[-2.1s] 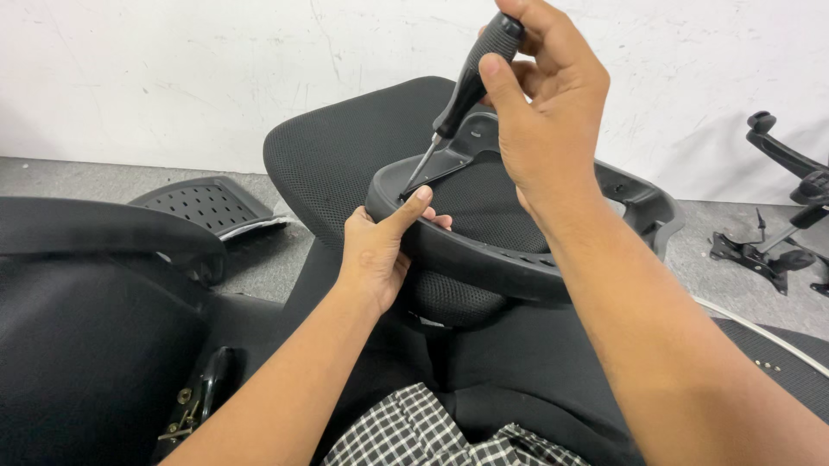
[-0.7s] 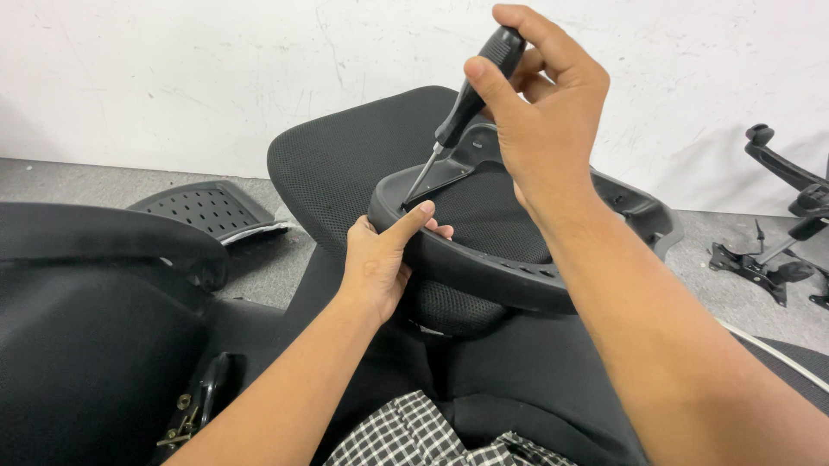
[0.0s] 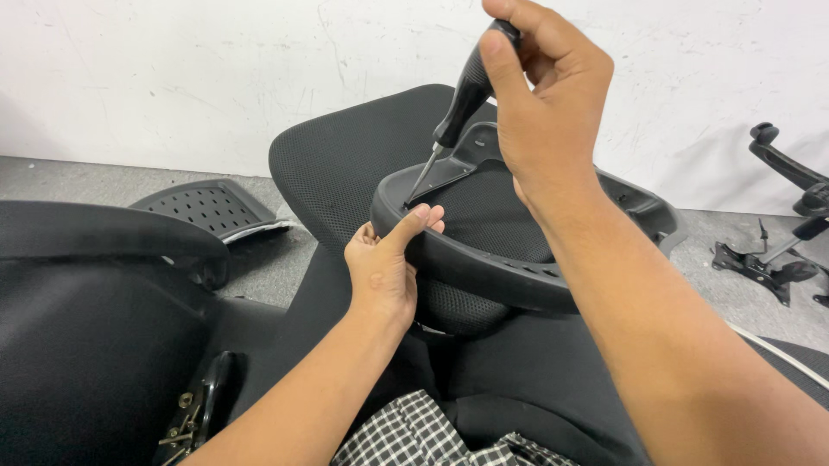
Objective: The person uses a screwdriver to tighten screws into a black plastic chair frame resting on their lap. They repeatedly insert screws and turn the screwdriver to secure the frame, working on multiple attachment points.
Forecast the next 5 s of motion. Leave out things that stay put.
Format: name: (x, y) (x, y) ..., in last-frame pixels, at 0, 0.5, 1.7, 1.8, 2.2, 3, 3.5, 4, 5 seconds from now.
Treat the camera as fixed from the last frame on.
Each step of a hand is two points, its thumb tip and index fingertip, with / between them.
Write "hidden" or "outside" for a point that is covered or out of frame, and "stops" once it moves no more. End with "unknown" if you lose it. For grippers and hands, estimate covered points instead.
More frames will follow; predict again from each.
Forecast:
left hand: (424, 208)/(414, 206) (420, 208)/(418, 212) (421, 208)/(422, 212) (421, 209)/(422, 211) (422, 209)/(422, 212) (422, 210)/(421, 212) (421, 196)/(413, 209) (410, 187)/(409, 209) (421, 195)/(415, 208)
right hand: (486, 41)/(488, 7) (470, 40)/(479, 15) (477, 32)/(479, 12) (497, 45)/(486, 15) (486, 46)/(489, 8) (471, 51)/(485, 21) (493, 42)/(487, 6) (495, 58)/(497, 14) (477, 47)/(483, 8)

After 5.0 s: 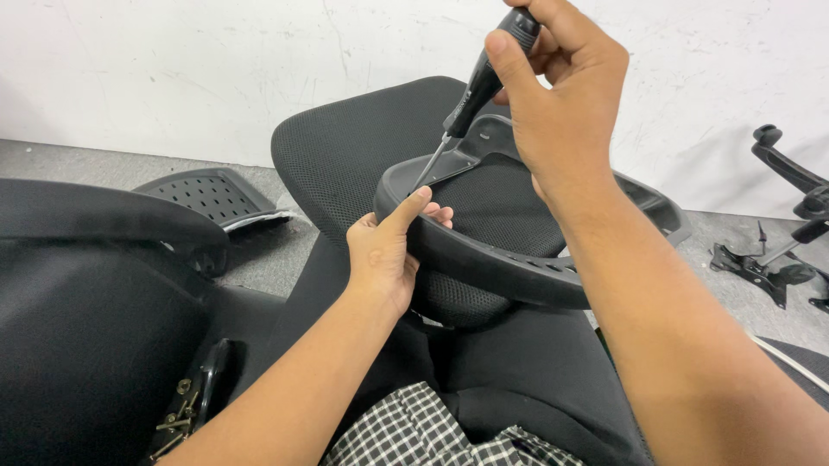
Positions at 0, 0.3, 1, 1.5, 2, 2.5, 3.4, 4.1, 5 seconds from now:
left hand: (428, 188)/(420, 201) (415, 175)/(413, 197) (423, 186)/(418, 199) (415, 181)/(416, 201) (435, 196)/(429, 202) stops
right hand: (490, 37)/outside (498, 48)/(507, 3) (503, 37)/(493, 1) (519, 39)/(509, 1) (481, 43)/outside (465, 40)/(475, 15) (487, 42)/outside (471, 37)/(487, 10) (496, 16)/(477, 10)

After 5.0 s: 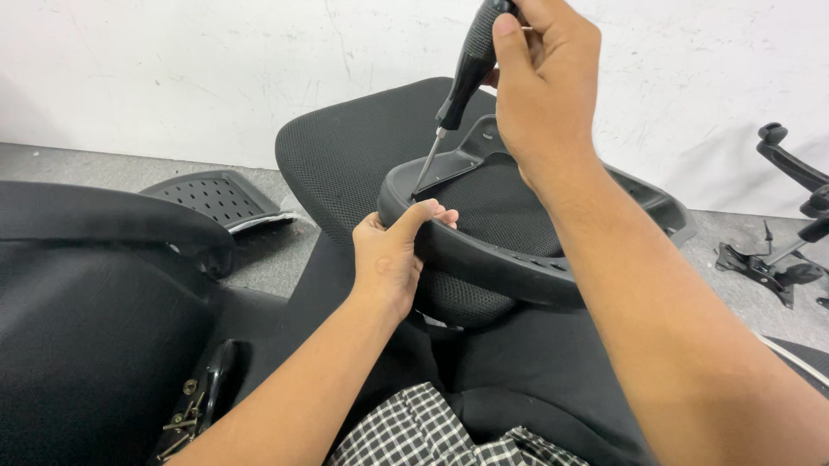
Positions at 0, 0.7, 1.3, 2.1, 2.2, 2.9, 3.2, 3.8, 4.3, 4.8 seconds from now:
black-handled screwdriver: (460, 95) (460, 97) (464, 99) (472, 101) (469, 100) (480, 105) (489, 108) (496, 107) (530, 65) (539, 139)
right hand: (496, 18)/(477, 12) (489, 29)/outside (477, 28)/outside (508, 40)/outside (497, 45)/outside (494, 77)/(532, 6) (512, 83)/(551, 22) (518, 68)/(557, 5) (574, 23)/outside (571, 110)/(611, 67)

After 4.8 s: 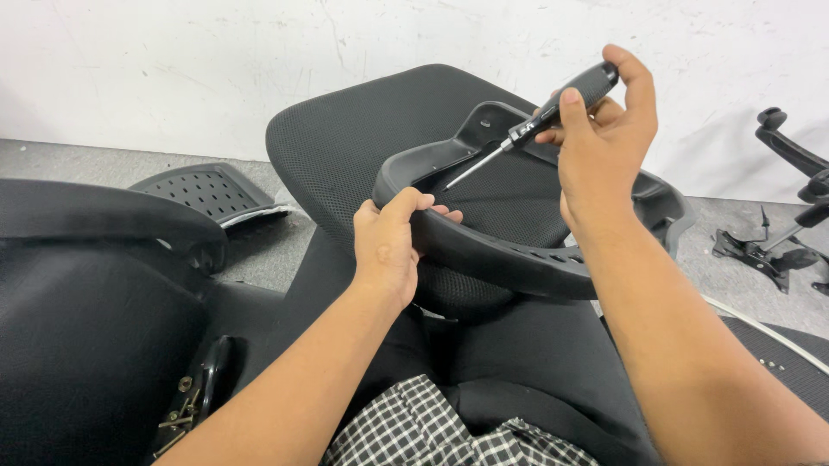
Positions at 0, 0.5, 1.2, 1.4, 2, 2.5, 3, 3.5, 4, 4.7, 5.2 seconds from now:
black-handled screwdriver: (534, 124) (530, 193) (547, 178) (549, 173) (540, 179) (532, 194) (521, 201) (515, 208) (508, 211) (521, 167) (497, 183)
black plastic chair frame: (508, 261) (503, 261) (491, 261) (478, 253) (442, 231) (442, 232) (434, 233) (426, 233) (425, 234) (414, 216) (408, 218)
left hand: (421, 192)/(414, 193) (434, 194)/(404, 193) (394, 177)/(394, 178) (385, 167)/(384, 168) (358, 120)/(357, 135) (397, 165)/(364, 169) (389, 165)/(359, 163) (383, 162)/(357, 160) (384, 161)/(359, 157) (360, 147)/(360, 150) (351, 136)/(352, 139)
right hand: (566, 93)/(606, 47) (570, 173)/(585, 166) (586, 156)/(605, 147) (585, 151)/(605, 137) (571, 155)/(579, 156) (564, 181)/(567, 185) (552, 181)/(551, 202) (545, 207)/(541, 214) (528, 202)/(538, 242) (553, 164)/(560, 198) (517, 178)/(530, 196)

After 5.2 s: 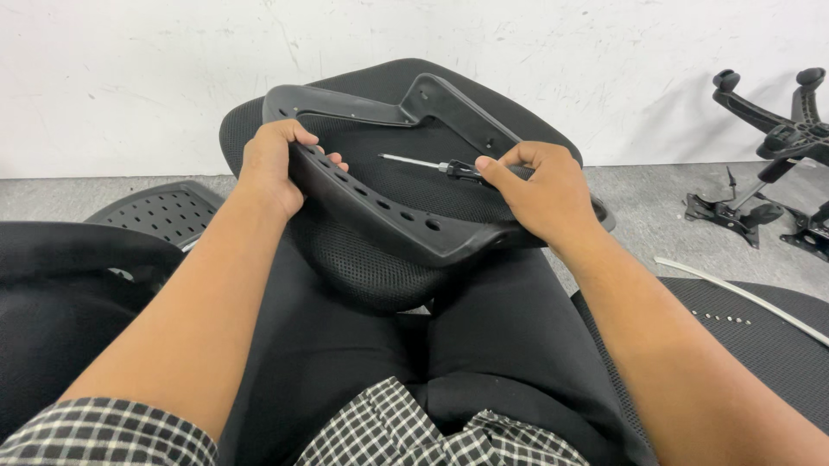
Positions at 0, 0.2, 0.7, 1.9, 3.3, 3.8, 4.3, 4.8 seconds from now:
black-handled screwdriver: (460, 170) (459, 173) (436, 171) (679, 241) (603, 281) stops
left hand: (308, 136)/(310, 139) (303, 131)/(297, 142) (318, 167)/(278, 157) (658, 234)/(655, 231) (598, 290)/(595, 301) (589, 297)/(589, 300) (594, 291)/(593, 301) (597, 292)/(594, 305)
right hand: (479, 164)/(495, 180) (473, 163)/(490, 175) (461, 160)/(465, 150) (738, 237)/(726, 232) (638, 305)/(652, 312) (645, 310)/(651, 308) (648, 307)/(653, 306) (640, 308)/(647, 316)

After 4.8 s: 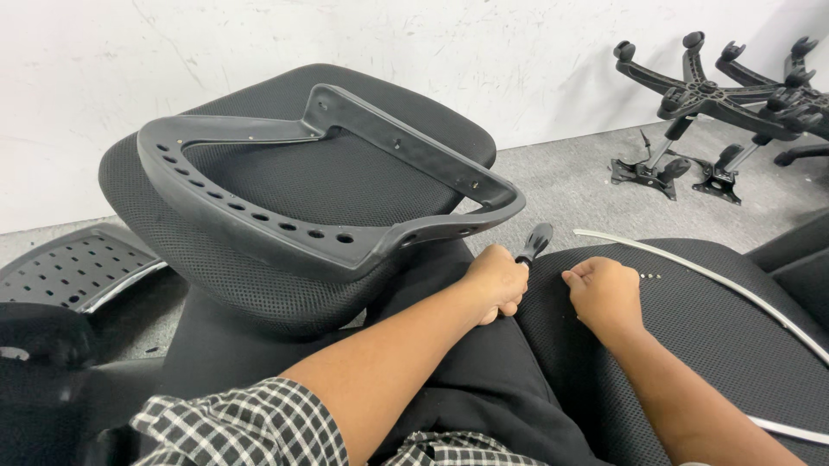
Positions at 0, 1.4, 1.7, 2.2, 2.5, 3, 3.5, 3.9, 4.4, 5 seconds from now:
black-handled screwdriver: (526, 258) (528, 261) (530, 263) (533, 259) (533, 259) (531, 259) (529, 238) (534, 191) (421, 129) (362, 137)
small silver screw: hidden hidden hidden hidden hidden hidden (543, 239) (546, 200) (451, 159) hidden
left hand: (525, 267)/(523, 281) (527, 271)/(525, 283) (524, 276)/(523, 290) (533, 270)/(526, 287) (533, 268)/(529, 288) (533, 265)/(530, 283) (543, 254)/(539, 246) (558, 200)/(552, 224) (465, 152)/(460, 159) (368, 191)/(363, 193)
right hand: (567, 276)/(575, 282) (571, 274)/(580, 279) (562, 275)/(582, 279) (564, 275)/(587, 284) (564, 273)/(588, 276) (572, 269)/(583, 270) (549, 237)/(548, 229) (562, 198)/(564, 186) (472, 156)/(478, 122) (391, 109)/(388, 124)

